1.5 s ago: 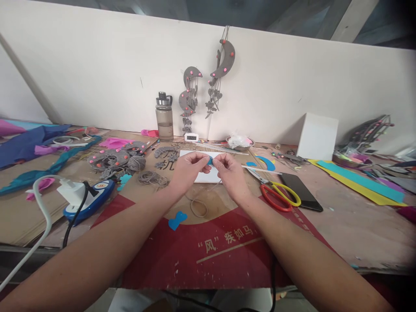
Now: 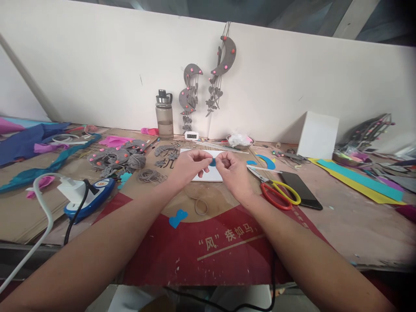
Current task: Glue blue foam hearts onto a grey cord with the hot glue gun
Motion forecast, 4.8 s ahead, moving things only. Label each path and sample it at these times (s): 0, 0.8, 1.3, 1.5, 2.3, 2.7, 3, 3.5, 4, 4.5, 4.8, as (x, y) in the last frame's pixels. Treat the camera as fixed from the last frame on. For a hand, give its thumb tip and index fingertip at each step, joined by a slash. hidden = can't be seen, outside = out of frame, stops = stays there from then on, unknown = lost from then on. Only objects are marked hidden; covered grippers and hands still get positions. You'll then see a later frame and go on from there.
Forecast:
small blue foam heart: (213, 162) (210, 161) (212, 164) (212, 163) (200, 154) (168, 136) (149, 125) (192, 142) (212, 157) stops
grey cord: (199, 203) (198, 202) (199, 203) (199, 203) (200, 202) (201, 155) (197, 162) (191, 172) (207, 173) (211, 174) (210, 178)
left hand: (213, 160)/(212, 160) (206, 159)/(206, 162) (210, 159)/(211, 163) (209, 156)/(211, 160) (196, 152)/(196, 154) (165, 137)/(165, 137) (148, 127)/(145, 128) (188, 141)/(187, 142) (209, 157)/(207, 159) (213, 155)/(209, 155) (210, 157)/(208, 159)
right hand: (218, 160)/(218, 164) (215, 160)/(213, 164) (217, 160)/(216, 165) (218, 160)/(217, 166) (215, 162)/(211, 163) (213, 158)/(210, 164) (228, 149)/(222, 157) (202, 179)/(206, 192) (214, 160)/(214, 161) (217, 158)/(216, 163) (215, 163)/(214, 163)

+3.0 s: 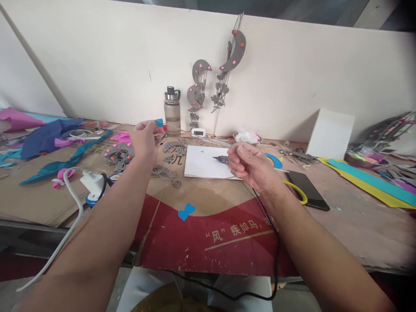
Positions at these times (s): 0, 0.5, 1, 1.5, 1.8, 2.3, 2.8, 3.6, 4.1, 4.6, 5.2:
blue hot glue gun: (223, 159) (223, 159) (223, 159) (223, 159) (223, 159) (229, 161) (232, 155) (237, 153) (241, 154) (242, 147) (228, 148)
small blue foam heart: (159, 123) (200, 140) (220, 155) (221, 158) (219, 158) (196, 140) (195, 135) (199, 155) (205, 159) (205, 153) (200, 146)
grey cord: (205, 160) (200, 170) (214, 170) (218, 172) (217, 175) (213, 172) (204, 172) (197, 181) (201, 182) (207, 179) (208, 177)
white foam sheet: (209, 163) (209, 163) (209, 163) (209, 163) (209, 163) (209, 163) (212, 157) (213, 153) stops
left hand: (159, 125)/(156, 125) (197, 140)/(196, 140) (217, 155)/(215, 158) (221, 154)/(217, 153) (218, 156)/(216, 157) (195, 140)/(194, 141) (191, 134)/(191, 136) (198, 156)/(198, 157) (203, 160)/(203, 161) (202, 153)/(203, 154) (200, 146)/(197, 148)
right hand: (237, 149)/(230, 156) (210, 176)/(213, 189) (222, 159)/(222, 159) (225, 156)/(224, 161) (222, 162)/(222, 161) (237, 156)/(237, 159) (236, 165)/(239, 159) (238, 164)/(240, 158) (242, 165)/(245, 159) (239, 158)/(244, 153) (226, 157)/(227, 153)

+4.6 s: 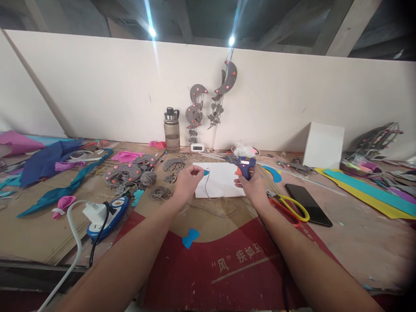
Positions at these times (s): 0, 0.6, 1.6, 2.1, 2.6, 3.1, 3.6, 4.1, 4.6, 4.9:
blue hot glue gun: (241, 164) (228, 167) stops
small blue foam heart: (206, 172) (201, 167) (200, 163) stops
left hand: (203, 173)/(203, 174) (201, 167)/(198, 168) (199, 163)/(196, 165) stops
right hand: (239, 175)/(244, 170) (227, 178)/(227, 173) (225, 182)/(227, 177) stops

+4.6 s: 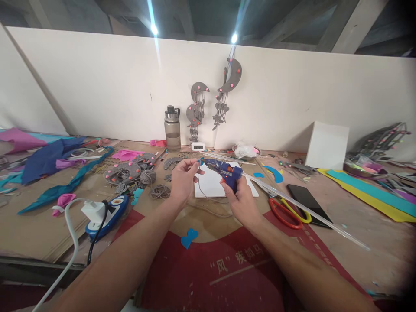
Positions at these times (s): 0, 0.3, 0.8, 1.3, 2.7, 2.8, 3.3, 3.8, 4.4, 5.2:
blue hot glue gun: (226, 170) (228, 169) (228, 169) (228, 169) (223, 176) (243, 186) stops
small blue foam heart: (202, 161) (201, 162) (201, 161) (201, 161) (206, 166) (206, 165) (210, 170) (211, 171) (212, 172) (212, 174)
grey cord: (208, 198) (208, 199) (208, 199) (208, 199) (206, 196) (206, 197) (218, 199) stops
left hand: (200, 162)/(198, 163) (201, 162)/(198, 163) (201, 163)/(198, 164) (201, 163)/(198, 164) (202, 167)/(204, 168) (202, 167)/(203, 168) (208, 169)/(205, 169) (211, 168)/(208, 169) (211, 169)/(208, 171) (211, 172)/(210, 174)
right hand: (224, 183)/(227, 175) (225, 182)/(228, 174) (225, 182)/(228, 175) (225, 182)/(228, 176) (228, 168)/(230, 170) (220, 165)/(221, 167) (214, 171)/(216, 171) (216, 170)/(218, 172) (216, 170)/(216, 173) (216, 171)/(215, 175)

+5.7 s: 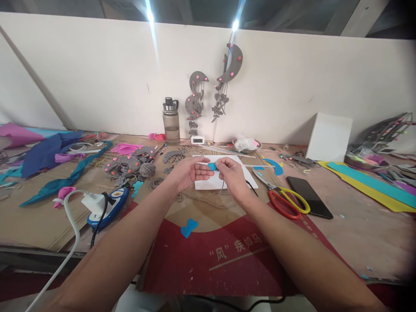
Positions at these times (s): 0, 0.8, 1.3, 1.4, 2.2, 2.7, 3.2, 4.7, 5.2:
blue hot glue gun: (242, 178) (242, 178) (242, 178) (242, 178) (242, 178) (242, 178) (242, 178) (228, 157) (227, 156)
small blue foam heart: (212, 166) (213, 168) (210, 166) (210, 166) (209, 166) (212, 168) (203, 162) (195, 150) (194, 158)
grey cord: (220, 191) (214, 194) (214, 194) (214, 194) (212, 195) (212, 199) (206, 201) (189, 204) (190, 202)
white foam sheet: (216, 178) (216, 178) (216, 178) (216, 178) (216, 178) (216, 178) (216, 178) (213, 163) (210, 175)
left hand: (206, 157)/(210, 162) (213, 168)/(214, 168) (210, 165)/(211, 168) (210, 166)/(211, 169) (205, 167)/(208, 170) (210, 168)/(212, 168) (200, 161)/(203, 164) (195, 151)/(192, 150) (195, 157)/(192, 159)
right hand: (217, 163)/(217, 166) (217, 164)/(216, 168) (214, 165)/(213, 163) (215, 165)/(213, 166) (214, 167)/(212, 163) (217, 167)/(216, 170) (212, 169)/(208, 168) (231, 170)/(233, 163) (225, 167)/(225, 161)

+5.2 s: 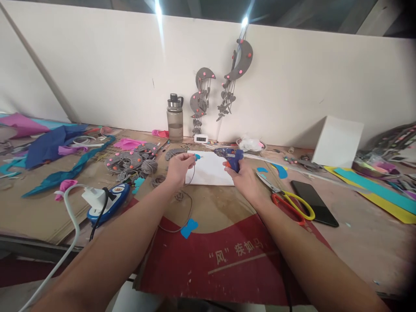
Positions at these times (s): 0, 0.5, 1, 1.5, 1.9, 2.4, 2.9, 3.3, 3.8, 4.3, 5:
blue hot glue gun: (231, 156) (240, 158) (226, 158) stops
right hand: (228, 167)/(228, 162) (238, 168)/(239, 162) (224, 170)/(223, 166) (221, 171)/(220, 166) (221, 172)/(221, 167) (221, 172)/(221, 166) stops

